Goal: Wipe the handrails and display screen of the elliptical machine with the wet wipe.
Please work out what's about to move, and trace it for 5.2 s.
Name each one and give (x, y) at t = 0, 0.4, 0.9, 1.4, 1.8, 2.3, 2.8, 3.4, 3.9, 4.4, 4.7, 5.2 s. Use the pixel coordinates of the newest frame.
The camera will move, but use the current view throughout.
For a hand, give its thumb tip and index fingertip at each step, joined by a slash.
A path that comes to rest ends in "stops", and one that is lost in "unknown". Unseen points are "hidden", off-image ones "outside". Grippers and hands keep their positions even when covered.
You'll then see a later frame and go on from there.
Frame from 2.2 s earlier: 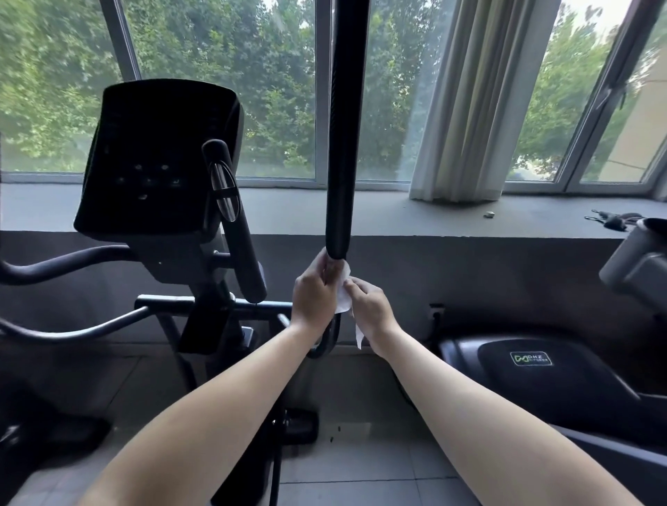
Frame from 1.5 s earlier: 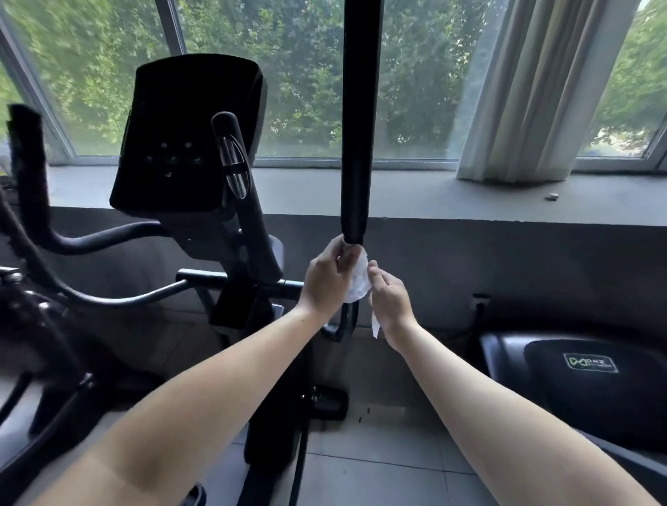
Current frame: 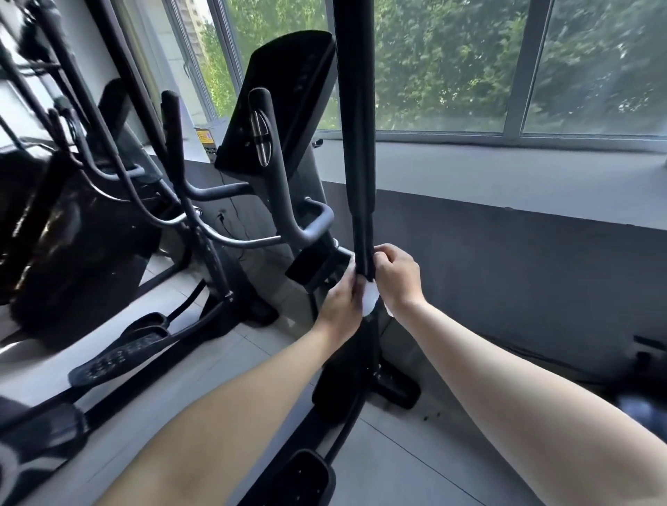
white wet wipe: (369, 296) (373, 271) (371, 279) (370, 297) (367, 288) (335, 304) (322, 341) (328, 357) (324, 344) (335, 327) (347, 289) (357, 306)
white wipe wrapper: (389, 310) (398, 303) (399, 303) (385, 316) (373, 325) (357, 366) (338, 380) (346, 382) (347, 383) (360, 383) (363, 360) (365, 344)
left hand: (361, 281)/(362, 260) (365, 234)/(354, 222) (352, 263)/(349, 226) (367, 270)/(361, 238) (362, 271)/(362, 241) (321, 286)/(347, 294) (324, 316)/(332, 307) (337, 330)/(339, 312) (321, 345)/(340, 322) (334, 304)/(334, 308) (340, 271)/(334, 267) (360, 285)/(369, 272)
right hand: (381, 256)/(363, 258) (386, 250)/(370, 250) (387, 260)/(371, 259) (378, 267)/(364, 260) (373, 275)/(362, 262) (355, 302)/(351, 313) (338, 323)/(335, 321) (353, 320)/(361, 322) (336, 351)/(336, 327) (350, 314)/(349, 326) (361, 293)/(364, 296) (353, 272)/(355, 266)

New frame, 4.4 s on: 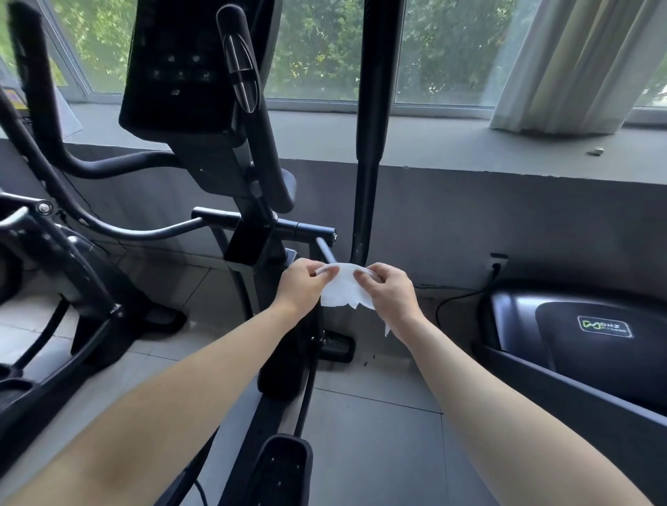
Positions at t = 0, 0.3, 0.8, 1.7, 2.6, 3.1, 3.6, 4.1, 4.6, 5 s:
white wet wipe: (344, 287) (352, 245) (360, 261) (349, 238) (351, 194) (354, 261) (357, 279) (354, 281) (352, 283) (339, 285)
white wipe wrapper: (387, 329) (385, 308) (385, 292) hidden (402, 269) (393, 299) (388, 313) (380, 318) (369, 322) (370, 314)
left hand: (336, 265)/(334, 270) (340, 229)/(334, 226) (362, 239)/(363, 226) (368, 254)/(357, 227) (361, 207)/(354, 185) (349, 253)/(349, 231) (358, 274)/(362, 264) (351, 277)/(360, 260) (345, 281)/(350, 264) (335, 275)/(333, 267)
right hand: (358, 270)/(359, 281) (367, 246)/(369, 249) (358, 227)/(354, 222) (358, 226)/(354, 223) (377, 196)/(363, 208) (369, 255)/(355, 241) (361, 266)/(350, 260) (364, 267)/(351, 258) (365, 267)/(351, 259) (361, 270)/(348, 269)

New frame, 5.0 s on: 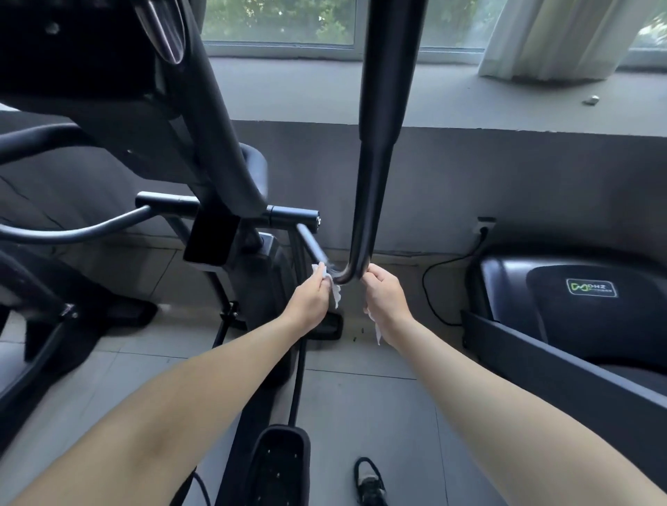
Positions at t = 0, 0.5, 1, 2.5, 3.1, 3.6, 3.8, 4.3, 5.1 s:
white wet wipe: (331, 286) (319, 258) (330, 263) (319, 247) (314, 241) (314, 244) (331, 256) (247, 273) (126, 185)
white wipe wrapper: (376, 330) (376, 306) (376, 307) (350, 333) (348, 333) (346, 334) (349, 343) (277, 339) (190, 240)
left hand: (325, 276)/(322, 263) (328, 251)/(314, 256) (331, 267)/(333, 269) (319, 264)/(332, 247) (308, 264)/(328, 245) (314, 268)/(332, 260) (317, 277)/(340, 270) (243, 279)/(251, 263) (122, 186)/(113, 172)
right hand: (360, 274)/(345, 274) (342, 270)/(341, 269) (338, 270)/(340, 273) (328, 285)/(336, 267) (326, 277)/(332, 267) (324, 279)/(328, 262) (325, 296)/(324, 288) (250, 281)/(250, 276) (178, 166)/(195, 136)

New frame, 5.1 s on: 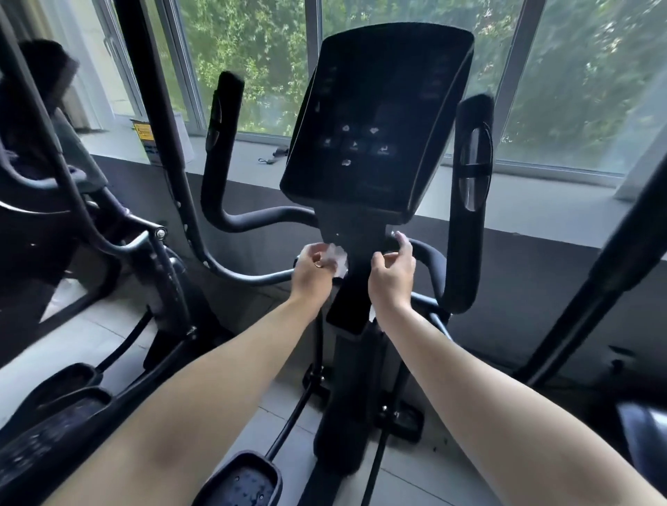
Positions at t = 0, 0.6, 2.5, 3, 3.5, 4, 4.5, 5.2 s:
white wet wipe: (336, 260) (353, 261) (329, 222) (340, 252) (345, 255) (361, 254) (378, 251) (365, 261)
left hand: (332, 260)/(330, 249) (343, 250)/(338, 239) (319, 214)/(325, 220) (340, 248)/(341, 246) (336, 244)/(328, 245) (356, 249)/(356, 252) (381, 249)/(380, 256) (370, 252)/(366, 259)
right hand: (382, 255)/(397, 234) (371, 239)/(384, 232) (378, 250)/(384, 231) (375, 247)/(384, 227) (378, 251)/(386, 225) (388, 260)/(390, 225) (393, 245)/(393, 230) (382, 251)/(390, 231)

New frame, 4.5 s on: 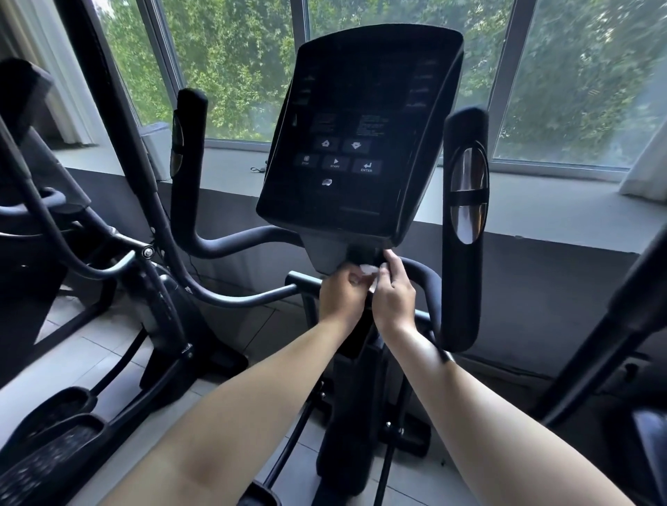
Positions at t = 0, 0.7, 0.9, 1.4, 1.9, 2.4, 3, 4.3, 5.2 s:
white wet wipe: (369, 274) (356, 284) (349, 282) (320, 302) (310, 304) (301, 292) (308, 232) (360, 229) (372, 176)
white wipe wrapper: hidden hidden hidden (359, 369) (374, 379) hidden hidden hidden hidden
left hand: (373, 272)/(371, 280) (361, 275)/(358, 282) (347, 277)/(353, 282) (305, 281)/(311, 286) (285, 274)/(290, 284) (273, 262)/(271, 251) (306, 232)/(309, 208) (346, 272)/(363, 228) (366, 203)/(382, 180)
right hand: (385, 268)/(386, 250) (373, 275)/(382, 251) (362, 274)/(378, 258) (344, 290)/(331, 288) (342, 288)/(337, 292) (331, 282)/(334, 289) (337, 245)/(321, 234) (394, 215)/(391, 193) (398, 175)/(396, 153)

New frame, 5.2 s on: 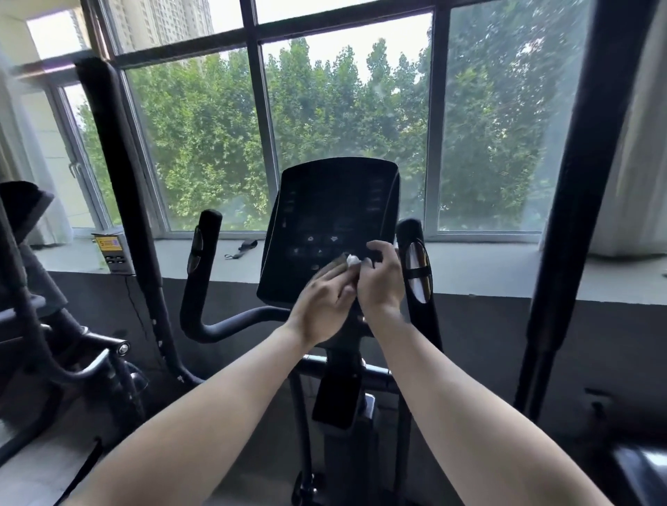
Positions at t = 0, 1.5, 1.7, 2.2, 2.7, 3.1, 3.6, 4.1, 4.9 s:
white wet wipe: (351, 261) (291, 260) (319, 262) (289, 257) (287, 228) (296, 227) (281, 212) (284, 220) (347, 229)
left hand: (349, 281)/(358, 263) (307, 269)/(299, 256) (330, 263)/(333, 262) (311, 267)/(297, 250) (312, 241)/(296, 221) (306, 238)/(305, 225) (302, 222)/(287, 207) (307, 231)/(294, 214) (357, 243)/(359, 227)
right hand: (369, 258)/(366, 244) (369, 264)/(362, 250) (367, 265)/(362, 251) (367, 260)/(356, 248) (337, 242)/(327, 229) (343, 244)/(332, 233) (343, 247)/(330, 240) (343, 245)/(331, 238) (381, 232)/(385, 230)

